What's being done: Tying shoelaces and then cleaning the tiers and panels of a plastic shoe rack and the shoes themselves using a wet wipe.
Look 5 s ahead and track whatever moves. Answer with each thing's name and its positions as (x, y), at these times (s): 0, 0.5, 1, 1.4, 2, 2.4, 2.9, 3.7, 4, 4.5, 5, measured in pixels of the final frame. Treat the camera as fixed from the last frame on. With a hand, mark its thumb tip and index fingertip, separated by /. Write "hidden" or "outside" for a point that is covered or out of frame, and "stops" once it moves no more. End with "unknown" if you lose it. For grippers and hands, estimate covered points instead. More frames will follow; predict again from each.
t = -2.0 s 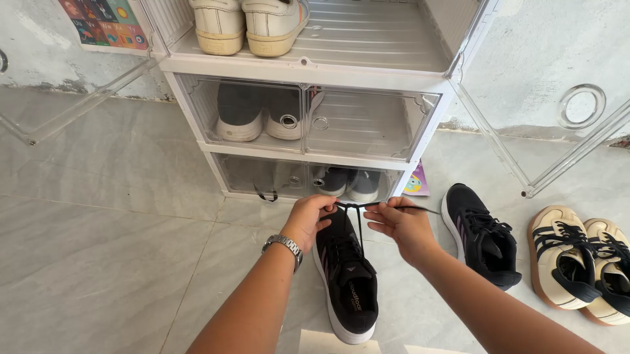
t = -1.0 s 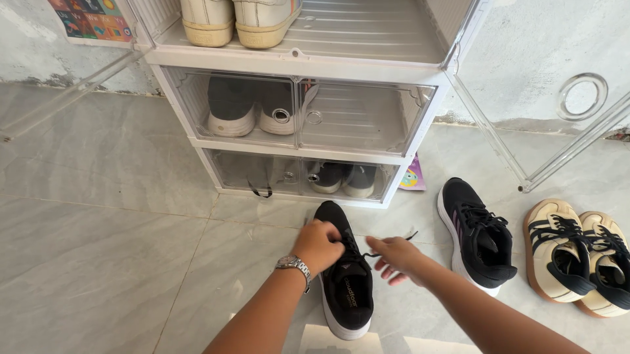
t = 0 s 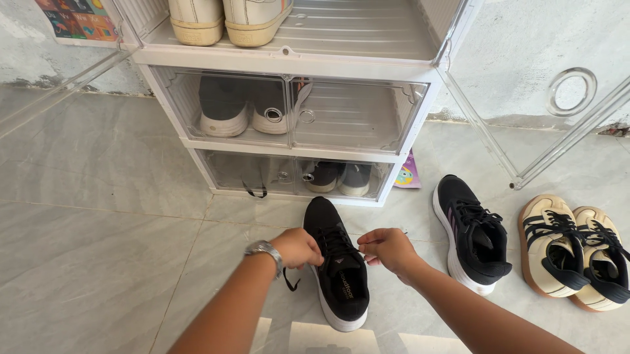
black sneaker with white sole: (338, 263) (338, 266) (340, 265) (340, 268) (340, 268) (340, 269) (339, 268) (336, 269) (333, 266) (336, 265) (409, 274)
left hand: (319, 260)/(316, 258) (338, 232)/(339, 235) (340, 243)/(341, 237) (340, 247)/(333, 238) (339, 248)/(329, 235) (339, 254)/(329, 236) (335, 242)/(335, 240) (323, 250)/(322, 249) (316, 256)/(315, 255) (332, 282)/(317, 256) (390, 304)/(379, 266)
right hand: (363, 249)/(360, 244) (361, 246)/(359, 242) (351, 234)/(345, 227) (340, 237)/(333, 230) (338, 241)/(335, 240) (342, 250)/(334, 244) (352, 255)/(347, 254) (364, 254)/(355, 252) (359, 247)/(354, 251) (358, 265)/(364, 247) (440, 284)/(438, 269)

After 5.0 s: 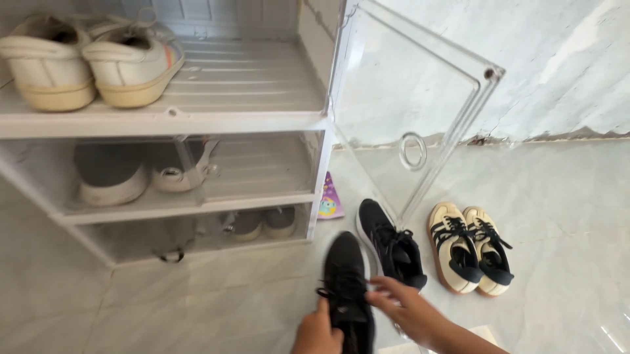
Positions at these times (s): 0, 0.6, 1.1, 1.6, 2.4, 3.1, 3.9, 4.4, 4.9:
black sneaker with white sole: (348, 293) (353, 250) (331, 252) (236, 264) (52, 255) (142, 44) (188, 15) (189, 2) (181, 34)
black sneaker with white sole: (392, 248) (403, 252) (381, 263) (290, 280) (141, 310) (235, 65) (254, 19) (249, 3) (248, 36)
left hand: (333, 329)/(319, 290) (355, 268)/(340, 239) (335, 294)/(329, 272) (228, 332)/(222, 308) outside (145, 116)/(125, 81) (195, 45)/(180, 14) (206, 35)/outside (346, 265)/(346, 246)
right hand: (372, 299)/(370, 284) (405, 289)/(399, 268) (361, 286)/(358, 277) (262, 318)/(262, 314) outside (231, 129)/(220, 133) (245, 51)/(233, 43) (221, 62)/(209, 22) (362, 276)/(345, 255)

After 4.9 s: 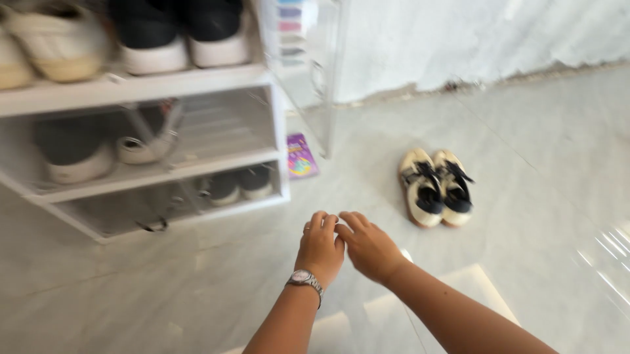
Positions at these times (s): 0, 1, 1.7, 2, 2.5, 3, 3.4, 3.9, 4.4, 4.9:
white wet wipe: hidden (335, 259) outside outside outside outside outside outside outside outside
left hand: (337, 236)/(336, 219) (329, 254)/(325, 247) unknown
right hand: (353, 244)/(335, 227) (340, 256)/(342, 248) outside outside outside outside outside outside outside outside

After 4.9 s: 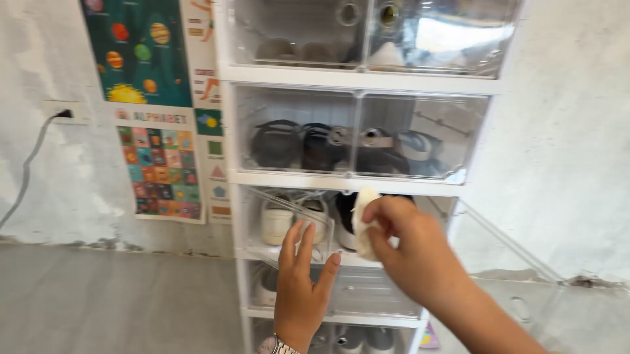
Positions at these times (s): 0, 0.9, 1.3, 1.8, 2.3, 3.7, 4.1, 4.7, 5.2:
white wet wipe: (365, 223) (464, 222) (428, 192) (401, 198) (446, 218) (401, 262) (393, 262) (377, 306) (282, 276)
clear plastic rack door with ring handle: (287, 228) (299, 207) stops
clear plastic rack door with ring handle: (497, 280) (497, 280) (402, 243) (405, 219) (408, 215) stops
left hand: (337, 255)/(311, 224) (425, 239)/(407, 222) (382, 226)/(379, 212) (355, 233)/(350, 215) (353, 230)/(349, 213) (320, 270)/(318, 244) (328, 311)/(321, 271) (309, 319)/(296, 293) (263, 316)/(257, 300)
right hand: (372, 234)/(368, 223) (471, 226)/(470, 219) (434, 200)/(442, 195) (396, 211)/(399, 201) (444, 231)/(442, 221) (412, 291)/(397, 274) (390, 284)/(383, 267) (396, 326)/(378, 310) (292, 298)/(280, 278)

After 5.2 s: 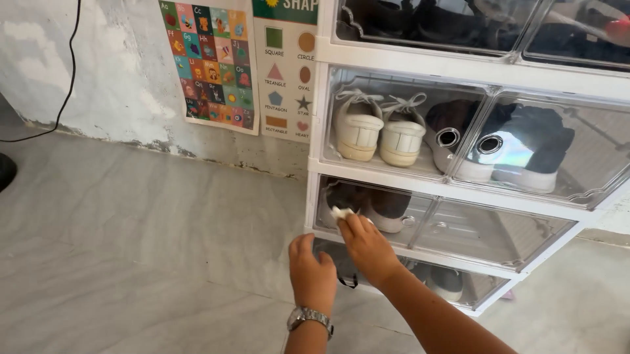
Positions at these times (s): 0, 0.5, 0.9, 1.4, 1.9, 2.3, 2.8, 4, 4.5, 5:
white wet wipe: (343, 213) (374, 203) (407, 228) (431, 235) (472, 218) (476, 245) (447, 232) (522, 229) (431, 249) (493, 206)
left hand: (321, 253)/(312, 235) (356, 253)/(355, 239) (365, 247)/(364, 232) (421, 255)/(413, 225) (429, 255)/(414, 224) (429, 259)/(410, 225) (426, 263)/(409, 228) (435, 271)/(406, 219) (433, 271)/(397, 219) (433, 271)/(397, 218)
right hand: (352, 238)/(340, 216) (383, 233)/(372, 206) (416, 261)/(407, 237) (449, 264)/(434, 240) (487, 246)/(469, 224) (488, 275)/(474, 253) (460, 259)/(448, 242) (532, 262)/(513, 242) (444, 275)/(434, 256) (505, 239)/(488, 217)

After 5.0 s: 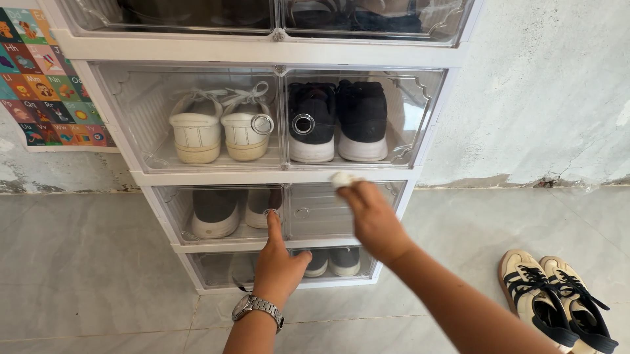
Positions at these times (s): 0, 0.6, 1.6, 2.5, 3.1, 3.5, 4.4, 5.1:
white wet wipe: (344, 180) (375, 180) (346, 209) (360, 162) (401, 264) (431, 253) (408, 228) (454, 244)
clear plastic rack door with ring handle: (343, 210) (343, 210) (343, 210) (364, 251) (503, 339) (503, 339) (490, 264) (503, 278)
left hand: (305, 256)/(267, 211) (305, 257)/(267, 210) (305, 236)/(300, 216) (318, 291)/(320, 277) (391, 262)/(382, 228) (423, 246)/(412, 221) (405, 222)/(398, 212) (453, 242)/(443, 227)
right hand: (359, 208)/(340, 191) (388, 207)/(369, 190) (367, 238)/(345, 223) (372, 180)/(364, 161) (398, 257)/(391, 255) (433, 255)/(430, 250) (427, 220)/(415, 206) (436, 190)/(414, 211)

